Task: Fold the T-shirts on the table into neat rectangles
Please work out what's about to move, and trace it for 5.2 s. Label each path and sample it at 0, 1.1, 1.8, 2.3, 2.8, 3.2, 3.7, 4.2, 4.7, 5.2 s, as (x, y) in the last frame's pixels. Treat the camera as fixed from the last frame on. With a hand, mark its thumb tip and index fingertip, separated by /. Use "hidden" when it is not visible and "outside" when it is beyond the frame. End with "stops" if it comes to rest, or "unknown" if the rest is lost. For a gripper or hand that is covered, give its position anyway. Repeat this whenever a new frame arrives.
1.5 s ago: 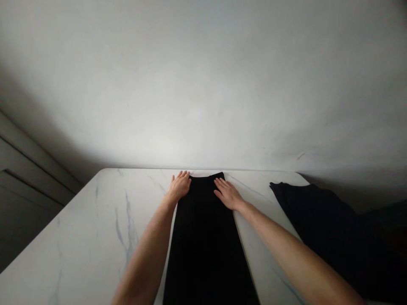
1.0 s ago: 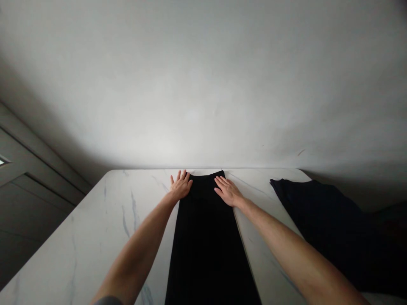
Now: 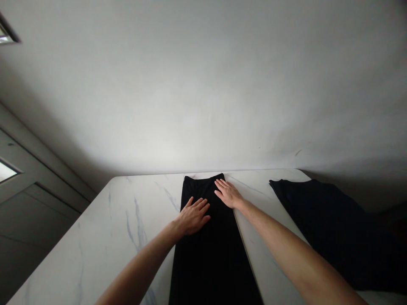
black garment: (210, 246) (213, 275) (219, 290) outside (220, 276) (219, 276) (220, 281) (222, 289) stops
left hand: (210, 217)/(212, 205) outside unknown
right hand: (215, 191)/(214, 182) outside unknown

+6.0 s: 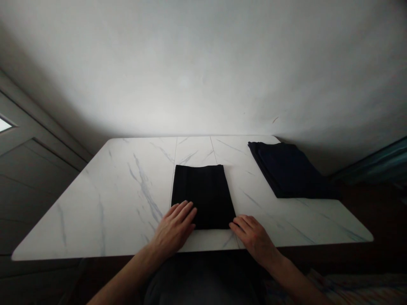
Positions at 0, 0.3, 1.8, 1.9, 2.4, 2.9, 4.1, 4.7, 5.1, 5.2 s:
left hand: (193, 226)/(198, 213) (206, 222)/(211, 203) (181, 169)/(178, 165) (178, 168)/(177, 166) (174, 166)/(174, 162) (178, 166)/(180, 160) (195, 186)/(196, 172) (194, 210)/(195, 192) (189, 216)/(190, 199) (188, 217)/(189, 199)
right hand: (238, 226)/(229, 225) (239, 226)/(230, 226) (215, 167)/(215, 166) (215, 167)/(214, 166) (214, 164)/(212, 164) (214, 163)/(214, 160) (203, 188)/(204, 170) (208, 212)/(209, 190) (210, 216)/(212, 192) (210, 216)/(212, 193)

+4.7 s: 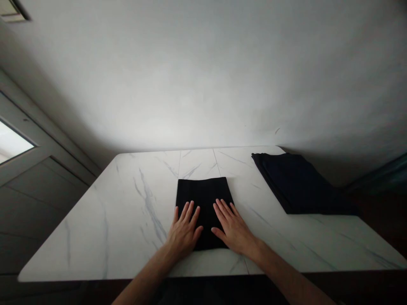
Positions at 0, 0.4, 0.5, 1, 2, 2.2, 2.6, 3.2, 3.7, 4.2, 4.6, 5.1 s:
black garment: (205, 212) (205, 212) (205, 212) (205, 212) (207, 217) (206, 217) (235, 214) (337, 163) (318, 181) (315, 182) (311, 182) (316, 181)
left hand: (198, 229)/(199, 209) (193, 236)/(194, 216) (193, 236)/(193, 217) (178, 202)/(173, 197) (190, 210)/(188, 208) (191, 207)/(189, 200) (211, 194)/(210, 188) (299, 164)/(292, 158) (294, 187)/(285, 178) (285, 161)/(277, 162) (274, 160)/(272, 160) (282, 157)/(279, 150)
right hand: (213, 231)/(213, 207) (216, 236)/(217, 209) (216, 236)/(217, 210) (227, 200)/(229, 194) (221, 205)/(223, 202) (221, 202)/(221, 196) (246, 198)/(238, 190) (342, 161)/(337, 157) (327, 179)/(323, 178) (317, 168)/(317, 176) (311, 161)/(310, 163) (311, 160)/(309, 154)

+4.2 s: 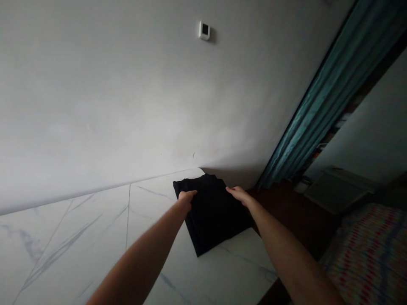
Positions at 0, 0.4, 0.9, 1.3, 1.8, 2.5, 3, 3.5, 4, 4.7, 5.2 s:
black garment: (215, 209) (213, 211) (212, 211) (207, 211) (207, 211) (207, 211) (207, 211) (213, 215) (215, 211) (204, 207) (59, 224)
stack of folded navy clothes: (207, 230) (207, 230) (207, 230) (207, 230) (207, 230) (207, 230) (207, 230) (204, 240) (208, 235) (192, 231) outside
left hand: (198, 187)/(193, 190) (191, 188)/(190, 188) (192, 185)/(190, 178) (212, 202)/(208, 192) (206, 196)/(202, 187) (222, 223)/(216, 206) (220, 229)/(215, 211) (195, 207)/(191, 208) (202, 208)/(196, 204) (183, 194)/(183, 191) unknown
right hand: (224, 187)/(225, 195) (219, 182)/(220, 183) (219, 181)/(218, 175) (208, 194)/(208, 182) (213, 191)/(215, 181) (217, 205)/(219, 194) (225, 205)/(229, 197) (233, 202)/(227, 214) (232, 204)/(231, 209) (221, 197)/(218, 193) (108, 205)/(113, 193)

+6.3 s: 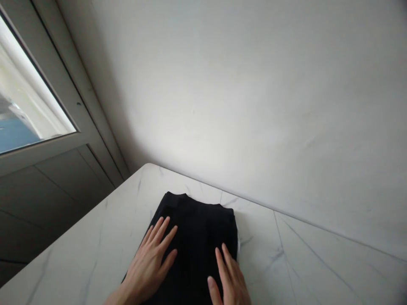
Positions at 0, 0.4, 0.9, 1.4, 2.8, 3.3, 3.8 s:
black garment: (194, 250) (191, 270) outside hidden hidden hidden hidden
left hand: (173, 251)/(177, 225) (166, 230)/(165, 213) (137, 246)/(143, 242) outside (93, 253)/(98, 232) (150, 248)/(157, 225) (127, 236)/(140, 228)
right hand: (211, 279)/(220, 253) (223, 251)/(231, 236) (234, 295)/(229, 270) unknown

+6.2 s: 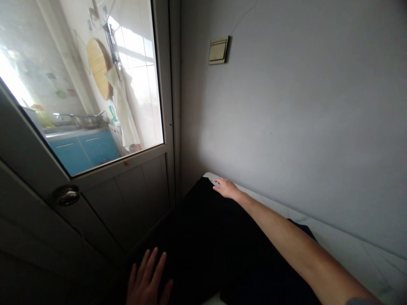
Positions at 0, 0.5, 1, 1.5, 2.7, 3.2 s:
black garment: (188, 241) (188, 241) (188, 248) (186, 231) hidden (187, 253)
stack of folded navy clothes: (267, 275) (267, 275) (267, 275) (267, 275) (267, 275) (280, 278)
right hand: (213, 189)/(214, 183) (231, 202)/(232, 192) (256, 213)/(261, 213) (241, 181)/(242, 183) (263, 202)/(261, 198) (307, 270)/(313, 262)

